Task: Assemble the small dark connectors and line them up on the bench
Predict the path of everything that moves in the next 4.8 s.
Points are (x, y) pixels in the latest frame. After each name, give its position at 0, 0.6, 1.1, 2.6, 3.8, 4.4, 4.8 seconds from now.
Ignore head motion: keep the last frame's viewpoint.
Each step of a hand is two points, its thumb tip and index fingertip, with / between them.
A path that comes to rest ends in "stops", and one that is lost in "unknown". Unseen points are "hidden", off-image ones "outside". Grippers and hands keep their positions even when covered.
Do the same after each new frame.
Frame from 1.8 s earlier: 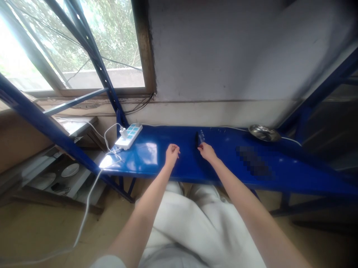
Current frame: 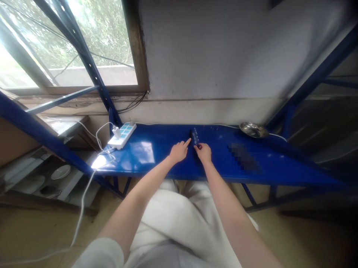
small dark connector housing: (190, 141) (186, 143) (186, 141) (189, 143) (158, 137) stops
left hand: (187, 148)/(190, 140) (186, 143)/(187, 143) (188, 142)/(189, 141) (192, 145)/(192, 143) (159, 139)/(158, 139) (159, 140)/(156, 139) (183, 149)/(187, 142)
right hand: (196, 146)/(197, 145) (195, 146)/(197, 145) (196, 145)/(196, 146) (193, 146)/(194, 147) (192, 146)/(190, 145) (193, 145)/(191, 145) (195, 146)/(195, 144)

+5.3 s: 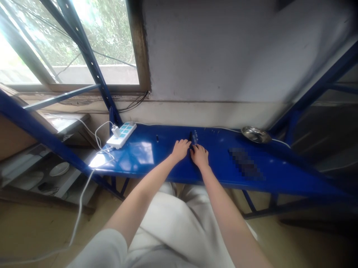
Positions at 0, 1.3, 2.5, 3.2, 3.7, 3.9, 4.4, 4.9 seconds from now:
small dark connector housing: (189, 142) (174, 141) (170, 133) (160, 137) stops
translucent blue connector insert: (195, 144) (185, 143) hidden hidden hidden hidden hidden hidden
left hand: (187, 147)/(192, 143) (177, 141)/(177, 140) (170, 133)/(170, 132) (161, 135)/(162, 136) (160, 136)/(161, 136) (160, 136)/(160, 136) (167, 134)/(169, 129) (187, 146)/(192, 138)
right hand: (192, 149)/(192, 145) (187, 150)/(183, 147) (187, 150)/(184, 146) (188, 149)/(185, 147) (189, 149)/(185, 147) (189, 149)/(185, 147) (192, 148)/(188, 146) (192, 149)/(193, 144)

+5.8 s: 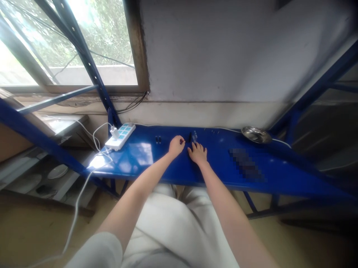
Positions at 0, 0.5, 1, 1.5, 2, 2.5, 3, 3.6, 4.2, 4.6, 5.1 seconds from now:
small dark connector housing: (182, 141) (177, 140) (174, 140) (176, 140) (179, 143) (182, 141) (168, 135) (163, 139) stops
translucent blue connector insert: (195, 141) (193, 144) (183, 145) (183, 144) (184, 145) (185, 145) hidden hidden hidden hidden hidden
left hand: (184, 142)/(184, 142) (180, 141)/(180, 141) (177, 139)/(177, 140) (177, 141)/(180, 135) (179, 144)/(184, 141) (182, 143)/(183, 142) (167, 133)/(168, 135) (163, 136)/(164, 137) (162, 137)/(164, 137) (165, 138)/(166, 136) (186, 141)/(191, 135)
right hand: (189, 147)/(193, 142) (190, 147)/(190, 143) (185, 150)/(182, 148) (186, 150)/(182, 147) (186, 149)/(183, 146) (186, 149)/(183, 146) (185, 150)/(182, 147) (186, 150)/(182, 148) (186, 149)/(183, 148) (187, 149)/(184, 148) (192, 147)/(189, 147)

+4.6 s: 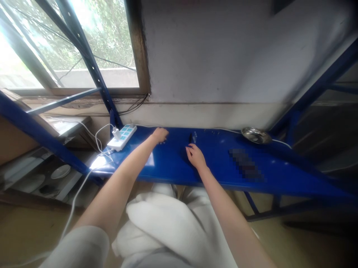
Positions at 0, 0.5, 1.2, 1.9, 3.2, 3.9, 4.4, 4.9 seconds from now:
small dark connector housing: (190, 139) (190, 139) (181, 142) (170, 148) (171, 147) (178, 149) (179, 136) (169, 139)
translucent blue connector insert: (195, 139) (195, 139) (195, 139) (194, 141) (182, 145) (183, 149) hidden hidden
left hand: (166, 139)/(167, 137) (187, 142)/(191, 136) (182, 143)/(183, 142) (173, 146)/(173, 145) (173, 146)/(173, 141) (180, 149)/(181, 146) (182, 136)/(182, 136) (172, 136)/(171, 137)
right hand: (187, 149)/(184, 148) (192, 148)/(189, 148) (190, 148)/(193, 143) (190, 145)/(191, 142) (184, 150)/(180, 150) (184, 151)/(182, 152) stops

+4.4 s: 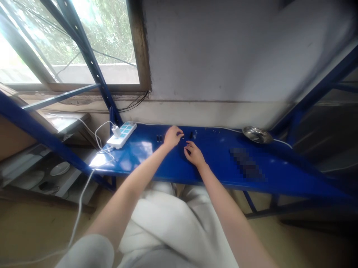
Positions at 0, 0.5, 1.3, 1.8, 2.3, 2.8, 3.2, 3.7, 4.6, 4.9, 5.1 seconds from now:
small dark connector housing: (180, 135) (170, 137) stops
small dark connector housing: (191, 136) (191, 136) (191, 136) (191, 136) (191, 136) (192, 135) (182, 142) (173, 148) stops
translucent blue connector insert: (195, 136) (195, 136) (195, 136) (195, 136) (195, 136) (195, 136) (195, 136) (194, 137) (182, 143) stops
left hand: (183, 134)/(183, 134) (172, 135)/(171, 135) (168, 136)/(169, 136) (169, 137)/(170, 135) (186, 142)/(194, 134) (190, 139)/(192, 137) (184, 142)/(185, 141) (177, 147)/(176, 146) (173, 146)/(173, 145) (172, 146)/(173, 144) (173, 146)/(174, 142)
right hand: (185, 150)/(183, 149) (186, 149)/(183, 150) (186, 149)/(183, 150) (186, 149)/(184, 150) (191, 146)/(189, 147) (193, 147)/(191, 148) (192, 146)/(194, 142) (190, 141)/(193, 138) (186, 145)/(184, 145) stops

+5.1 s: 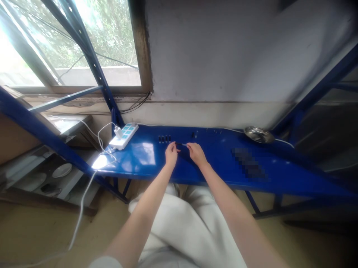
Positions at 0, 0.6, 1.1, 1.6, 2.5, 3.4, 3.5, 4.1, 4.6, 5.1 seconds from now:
small dark connector housing: (174, 149) (183, 149) (185, 143) (175, 139) stops
small dark connector housing: (192, 134) (192, 134) (192, 134) (192, 134) (192, 134) (178, 149) (178, 150) (179, 151) (173, 149) (172, 149)
translucent blue connector insert: (196, 133) (196, 133) (196, 133) (196, 133) (197, 136) (183, 143) (183, 146) (183, 148) (187, 146) (185, 145)
left hand: (175, 146)/(176, 142) (179, 146)/(182, 145) (175, 145)/(176, 146) (174, 145)/(175, 146) (174, 145)/(176, 147) (182, 148)/(181, 141) (182, 148)/(183, 143) (182, 150)/(183, 147) (177, 146)/(176, 145) (177, 146)/(176, 145)
right hand: (188, 147)/(185, 145) (186, 148)/(185, 148) (184, 145)/(184, 145) (175, 143)/(174, 143) (195, 137)/(201, 132) (184, 143)/(181, 140) (185, 146)/(180, 142) (185, 149)/(179, 144) (188, 145)/(188, 140) (186, 146)/(185, 143)

